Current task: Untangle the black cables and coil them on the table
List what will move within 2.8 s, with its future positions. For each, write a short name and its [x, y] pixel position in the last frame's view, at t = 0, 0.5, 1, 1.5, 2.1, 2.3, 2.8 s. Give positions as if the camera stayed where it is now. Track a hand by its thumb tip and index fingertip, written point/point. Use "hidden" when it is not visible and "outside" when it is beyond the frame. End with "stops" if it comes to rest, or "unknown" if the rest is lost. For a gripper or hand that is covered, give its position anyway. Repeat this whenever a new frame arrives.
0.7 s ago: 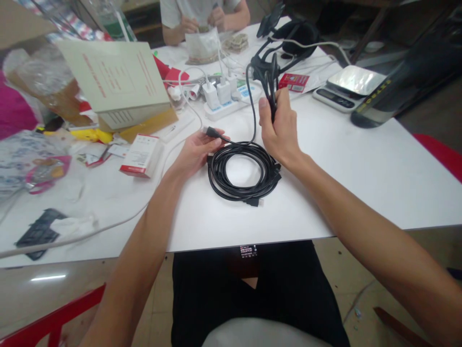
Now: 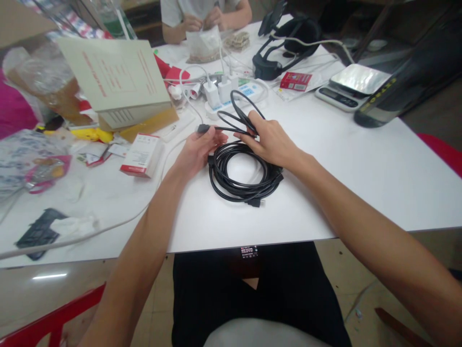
coiled black cable: [242, 116] [299, 87] [341, 56] [226, 142] [225, 149] [226, 148] [230, 152]
coiled black cable: [245, 172] [245, 172] [244, 169] [227, 151] [228, 152] stops
left hand: [216, 120]/[219, 132] [238, 164]/[237, 142] [234, 163]/[238, 144] [213, 145]/[212, 133] [196, 117]/[205, 127] [196, 117]/[205, 125] [192, 111]/[207, 129]
right hand: [235, 137]/[241, 130] [299, 70]/[270, 85] [328, 56]/[309, 63] [221, 163]/[224, 156] [218, 184]/[224, 164] [218, 184]/[226, 161] [221, 191]/[235, 171]

